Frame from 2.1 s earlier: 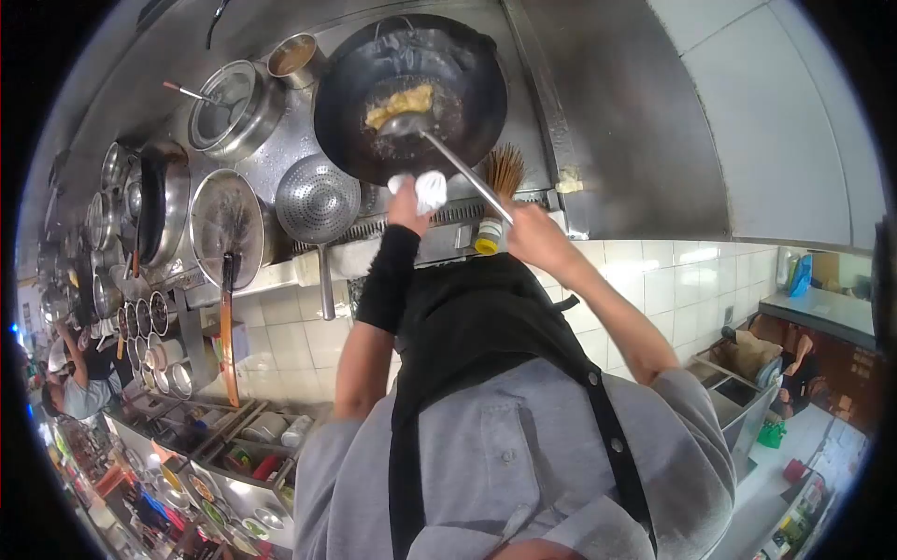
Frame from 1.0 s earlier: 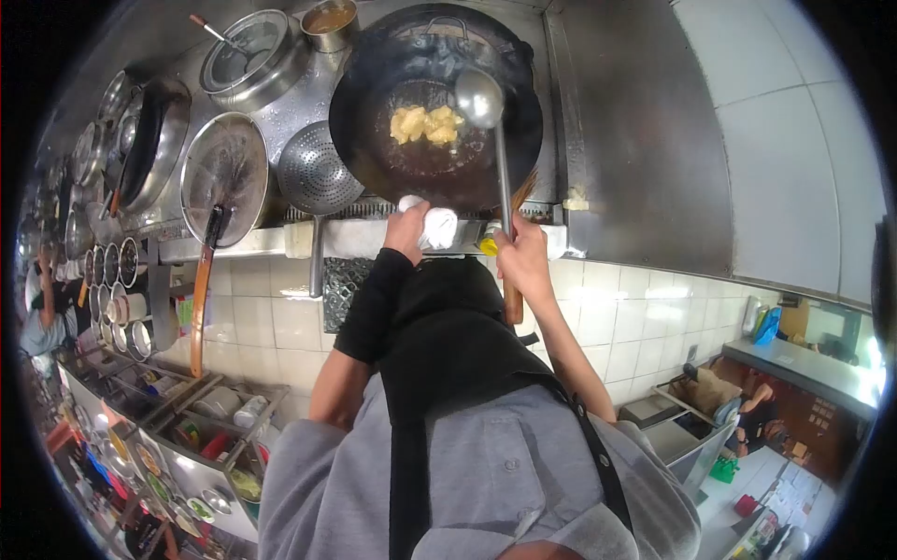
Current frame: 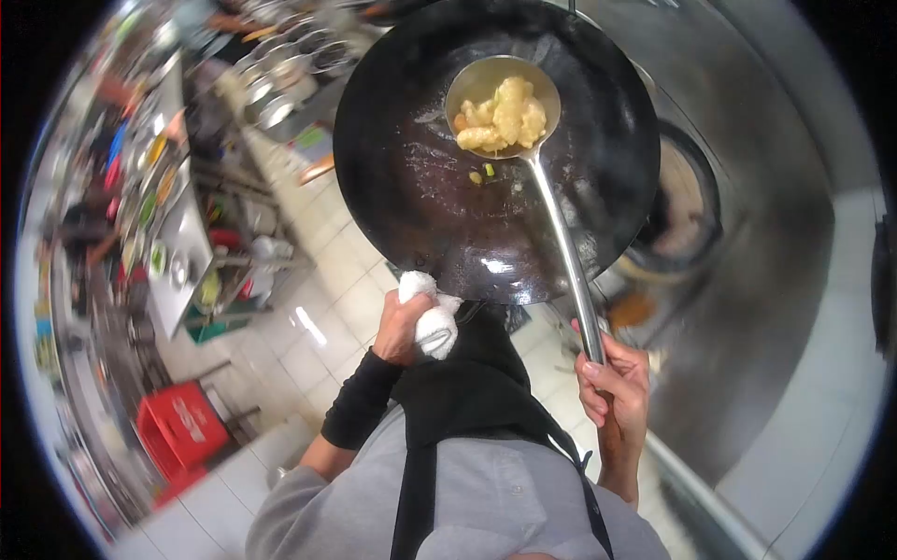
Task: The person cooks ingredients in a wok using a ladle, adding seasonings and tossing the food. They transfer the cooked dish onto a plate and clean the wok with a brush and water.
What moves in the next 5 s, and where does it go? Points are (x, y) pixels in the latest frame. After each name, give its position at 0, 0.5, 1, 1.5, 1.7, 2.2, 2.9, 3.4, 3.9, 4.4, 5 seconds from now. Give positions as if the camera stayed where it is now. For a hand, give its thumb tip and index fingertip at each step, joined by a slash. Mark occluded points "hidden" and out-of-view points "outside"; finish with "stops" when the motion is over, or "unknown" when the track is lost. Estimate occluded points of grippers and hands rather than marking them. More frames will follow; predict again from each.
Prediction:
black wok: (493, 151) (545, 211) (388, 281) (336, 295) (333, 295) (336, 295) (337, 294) (336, 295) (337, 296) (341, 302) (391, 322)
long steel ladle with wooden grip: (549, 203) (669, 209) (409, 119) (263, 131) (257, 133) (254, 133) (253, 134) (258, 142) (275, 125) (254, 141) (354, 269)
white cloth: (432, 316) (603, 325) (499, 308) (458, 265) (452, 254) (447, 249) (452, 249) (451, 252) (447, 252) (445, 244) (471, 264)
golden stir-fried food pieces: (502, 118) (556, 157) (285, 143) (213, 177) (217, 181) (220, 185) (235, 190) stops
left hand: (429, 299)/(436, 298) (587, 330)/(589, 330) (492, 311)/(493, 307) (444, 271)/(446, 266) (439, 259)/(444, 253) (435, 267)/(437, 257) (437, 264)/(438, 254) (438, 264)/(438, 256) (433, 268)/(433, 260) (434, 259)/(431, 258) (464, 283)/(464, 277)
right hand: (586, 366)/(576, 326) (709, 255)/(684, 245) (486, 118)/(462, 128) (302, 122)/(298, 127) (303, 117)/(292, 125) (299, 110)/(282, 118) (304, 107)/(284, 113) (312, 113)/(289, 117) (329, 106)/(312, 111) (324, 104)/(306, 118) (351, 191)/(344, 216)

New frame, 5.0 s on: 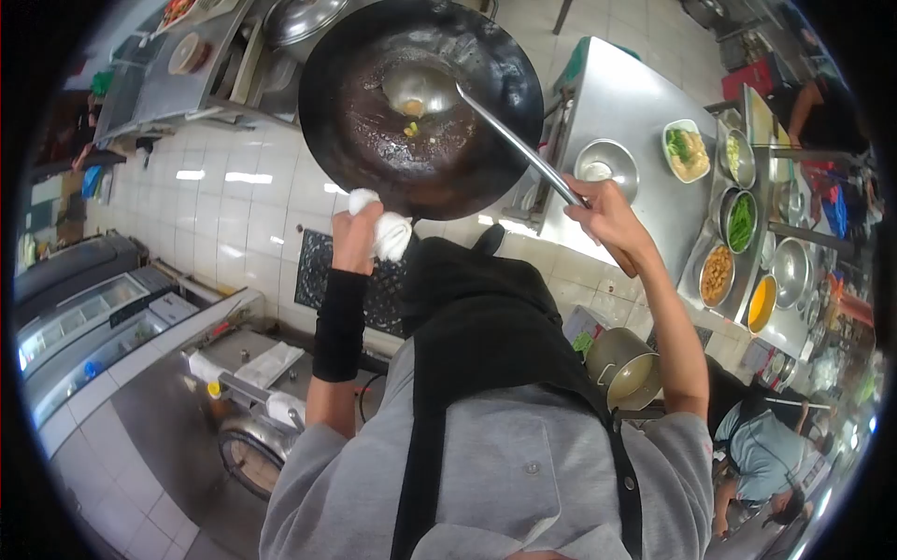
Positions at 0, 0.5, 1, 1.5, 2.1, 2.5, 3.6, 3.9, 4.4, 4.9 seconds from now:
black wok: (421, 109) (385, 175) (404, 102) (543, 27) (647, 53) (705, 125) (246, 511) (234, 491) (233, 499) (233, 499)
long steel ladle with wooden grip: (505, 133) (430, 213) (425, 167) (706, 193) (683, 211) (623, 176) (192, 515) (177, 510) (270, 550) outside
white cloth: (385, 230) (375, 271) (385, 220) (441, 116) (534, 88) (551, 124) (235, 486) (218, 461) (255, 446) (256, 442)
left hand: (378, 205)/(383, 211) (367, 249)/(372, 253) (378, 196)/(379, 201) (465, 96)/(467, 98) (575, 73)/(573, 77) (597, 123)/(595, 128) (226, 507)/(227, 503) (217, 483)/(217, 473) (236, 461)/(257, 465) outside
right hand: (571, 214)/(559, 182) (501, 270)/(482, 257) (499, 241)/(475, 229) (695, 299)/(715, 270) (666, 294)/(693, 275) (568, 276)/(573, 279) (170, 491)/(163, 481) (157, 490)/(156, 485) (238, 545)/(241, 545) outside

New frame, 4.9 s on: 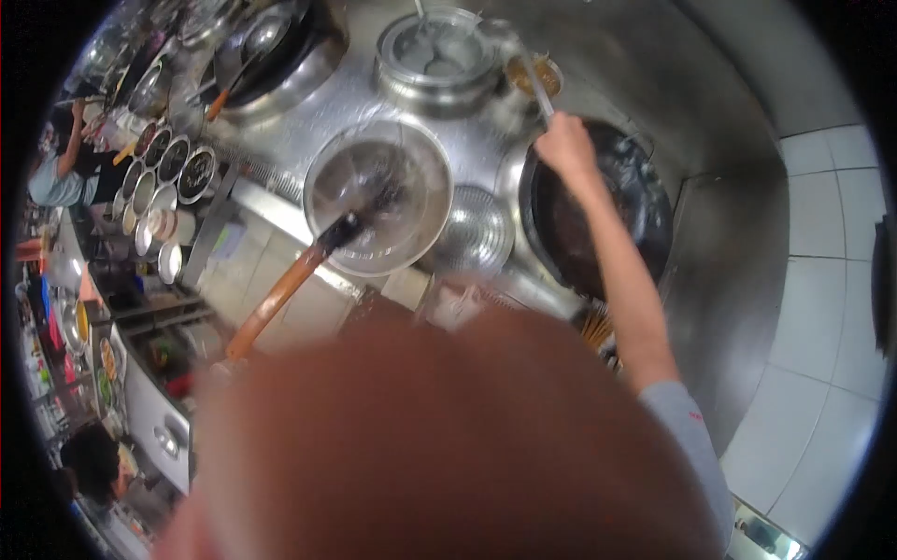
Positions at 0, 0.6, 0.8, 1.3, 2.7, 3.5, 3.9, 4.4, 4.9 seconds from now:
long steel ladle with wooden grip: (533, 81) (473, 98) (501, 124) (620, 262) (634, 314) (635, 309) (635, 309) (619, 284) (604, 216)
left hand: (554, 537)/(606, 523) outside outside outside (651, 490)/(657, 488) (518, 356)/(527, 360) (524, 371)/(530, 374) (612, 422)/(610, 422) (664, 520)/(677, 501)
right hand: (550, 132)/(554, 126) (488, 121)/(488, 124) (526, 158)/(520, 161) (642, 357)/(633, 339) (651, 397)/(651, 393) (692, 491)/(679, 476) (704, 482)/(703, 463) (602, 358)/(614, 352) (583, 287)/(583, 285)

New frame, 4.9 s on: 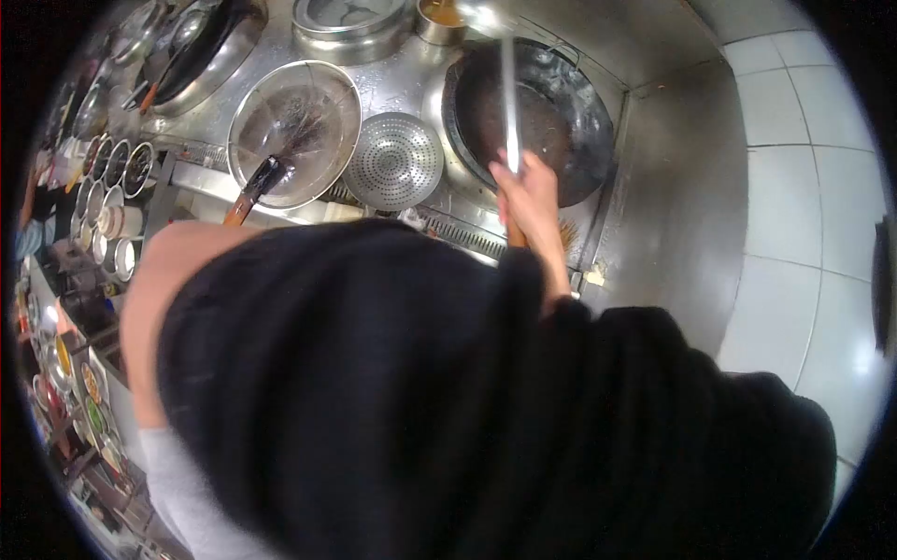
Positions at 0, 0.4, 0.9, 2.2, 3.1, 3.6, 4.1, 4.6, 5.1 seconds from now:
long steel ladle with wooden grip: (510, 101) (376, 22) (376, 54) (529, 178) (510, 157) (506, 159) (509, 153) (515, 173) (515, 160)
bamboo wok brush with yellow end: (565, 235) (565, 235) (565, 235) (565, 255) (558, 138) (533, 114) (547, 174) (534, 124) (552, 166)
left hand: (646, 393)/(656, 368) (274, 270)/(315, 184) (353, 269)/(406, 223) (525, 223)/(529, 232) (505, 189)/(516, 189) (485, 165)/(519, 174) (501, 192)/(504, 193) (507, 196)/(527, 201) (512, 207)/(512, 206)
right hand: (495, 165)/(497, 167) (370, 49)/(370, 57) (388, 70)/(371, 73) (549, 246)/(543, 262) (573, 175)/(577, 156) (566, 154)/(564, 133) (586, 186)/(586, 165) (567, 164)/(568, 143) (580, 193)/(582, 174)

